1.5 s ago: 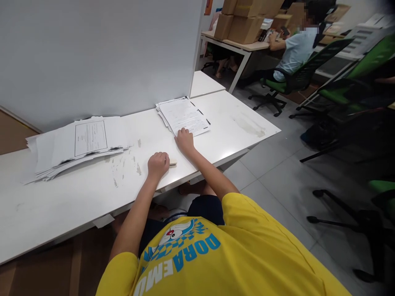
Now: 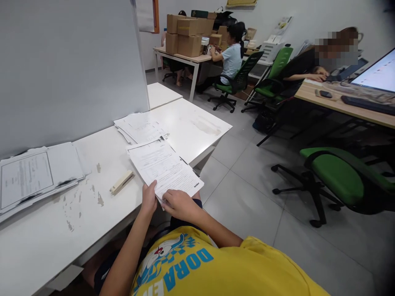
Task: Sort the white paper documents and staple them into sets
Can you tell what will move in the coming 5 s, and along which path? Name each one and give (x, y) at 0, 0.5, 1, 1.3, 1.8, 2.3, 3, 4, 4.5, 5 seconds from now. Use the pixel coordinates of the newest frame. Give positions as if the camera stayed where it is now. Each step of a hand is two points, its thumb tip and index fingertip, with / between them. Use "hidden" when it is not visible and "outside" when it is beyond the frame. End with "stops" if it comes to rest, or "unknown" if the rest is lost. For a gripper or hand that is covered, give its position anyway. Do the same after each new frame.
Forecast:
cream stapler: (122, 183) (122, 183) (122, 183) (122, 183) (123, 181) (123, 181) (126, 182) (129, 180) stops
set of large printed forms: (164, 168) (149, 129) (148, 141) (147, 140) (159, 158) (171, 175) (178, 174) (173, 175) (170, 173) (38, 172)
left hand: (157, 178)/(153, 172) (143, 162)/(137, 157) (136, 158)/(124, 149) (133, 157)/(124, 149) (138, 168)/(139, 160) (128, 184)/(127, 176) (129, 186)/(131, 177) (132, 184)/(132, 175) stops
right hand: (163, 203)/(163, 202) (178, 144)/(177, 138) (173, 149)/(171, 142) (175, 151)/(172, 148) unknown

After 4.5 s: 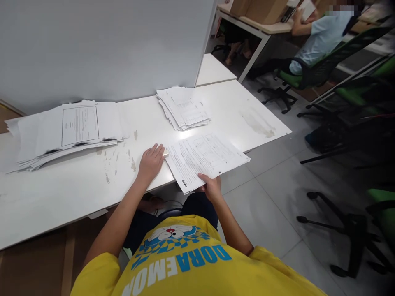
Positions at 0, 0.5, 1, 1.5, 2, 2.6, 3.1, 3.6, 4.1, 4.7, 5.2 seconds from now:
cream stapler: (164, 153) (163, 155) (161, 157) (162, 155) (155, 158) stops
set of large printed forms: (204, 160) (94, 118) (73, 134) (69, 125) stops
set of small printed slips: hidden hidden hidden (189, 109) (189, 109) (191, 112) (186, 117) (201, 142) (203, 131) (205, 141) (200, 137)
left hand: (164, 156)/(166, 148) (164, 158)/(164, 149) (162, 160)/(164, 151) (161, 158)/(163, 148) (96, 159)/(97, 145) (101, 153)/(102, 143) (174, 174)/(178, 171) (188, 140)/(183, 132) (188, 142)/(182, 133) (192, 144)/(186, 135) (188, 136)/(177, 128)
right hand: (200, 173)/(200, 167) (112, 143)/(117, 148) (30, 146)/(38, 159) (178, 127)/(187, 117) (184, 127)/(183, 125) (191, 127)/(188, 129) (197, 128)/(193, 128) (197, 165)/(192, 165) (218, 135)/(223, 126) (210, 138)/(207, 140) (214, 140)/(211, 138)

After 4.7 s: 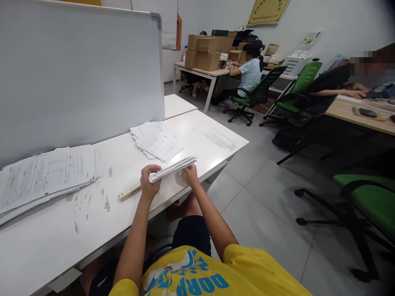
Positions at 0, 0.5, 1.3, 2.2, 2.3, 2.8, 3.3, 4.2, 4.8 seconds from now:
cream stapler: (130, 192) (130, 192) (130, 192) (136, 187) (137, 187) (140, 184) (141, 185) (143, 186) hidden
set of small printed slips: (173, 169) (168, 166) (164, 203) (160, 187) (165, 183) (166, 189) (168, 194) (180, 188) (150, 196)
left hand: (162, 173)/(155, 166) (156, 167)/(148, 161) (154, 179)/(153, 180) (140, 187)/(141, 181) (137, 183)/(137, 177) (139, 188)/(141, 180) (140, 188)/(142, 180) (143, 188)/(144, 179) unknown
right hand: (181, 164)/(180, 166) (182, 165)/(181, 164) (170, 213)/(165, 200) (166, 192)/(167, 186) (165, 191)/(166, 188) unknown

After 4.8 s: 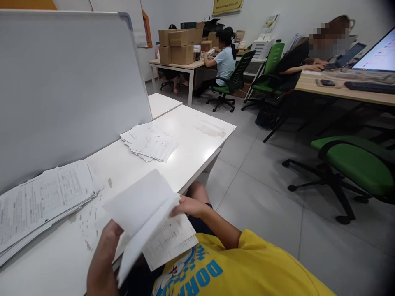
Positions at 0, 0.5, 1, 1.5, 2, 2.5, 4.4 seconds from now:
set of small printed slips: (158, 198) (133, 211) (102, 201) (76, 193) (79, 190) stops
set of small printed slips: hidden hidden hidden (155, 144) (158, 146) (159, 149) (162, 168)

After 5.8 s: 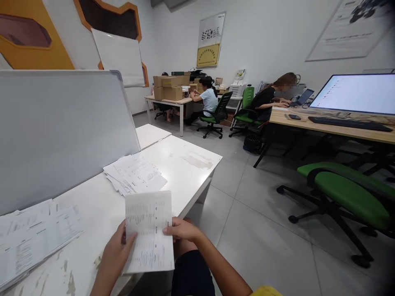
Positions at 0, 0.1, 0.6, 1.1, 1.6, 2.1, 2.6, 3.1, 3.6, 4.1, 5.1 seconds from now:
cream stapler: (99, 260) (104, 256) (123, 239) (127, 243) (129, 245) (130, 244) (133, 242) (131, 244) (130, 254) (130, 244) (127, 245)
set of small printed slips: (149, 231) (151, 229) (159, 222) (158, 224) (163, 229) (167, 228) (161, 232) (133, 201) outside (10, 251) (10, 251)
set of mixed white sheets: hidden hidden hidden hidden hidden hidden hidden hidden (147, 180) (147, 180) (164, 182)
left hand: (135, 232)/(130, 219) (129, 237)/(127, 222) (122, 246)/(121, 228) (127, 250)/(129, 232) (132, 250)/(133, 233) (133, 249)/(134, 233) (135, 249)/(138, 235) (132, 248)/(135, 233) (135, 255)/(137, 236) (131, 250)/(132, 234) (127, 250)/(130, 233)
right hand: (163, 233)/(166, 233) (163, 228)/(165, 230) (164, 230)/(167, 239) (162, 232)/(168, 244) (167, 241)/(174, 255) (171, 243)/(174, 252) (167, 240)/(174, 254) (143, 210)/(151, 219) (3, 267)/(5, 276) (95, 191)/(98, 189) (153, 196)/(152, 194)

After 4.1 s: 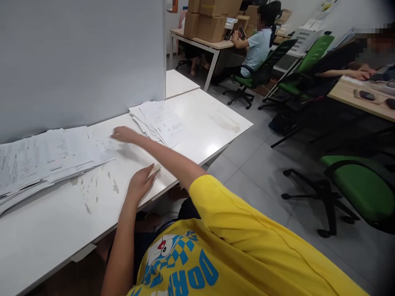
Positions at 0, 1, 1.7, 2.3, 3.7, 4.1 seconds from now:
cream stapler: (154, 170) (151, 171) (146, 177) hidden hidden hidden
set of mixed white sheets: (167, 125) (183, 131) (181, 145) (171, 129) (180, 134) (173, 130)
left hand: (154, 175)/(153, 165) (150, 174)/(152, 164) (170, 162)/(160, 148) (169, 148)/(163, 143) (164, 131)/(161, 121) (168, 134)/(165, 129)
right hand: (121, 122)/(122, 122) (171, 141)/(169, 140) (187, 158)/(181, 156) (198, 138)/(207, 122) (196, 125)/(196, 123) (196, 136)/(192, 126)

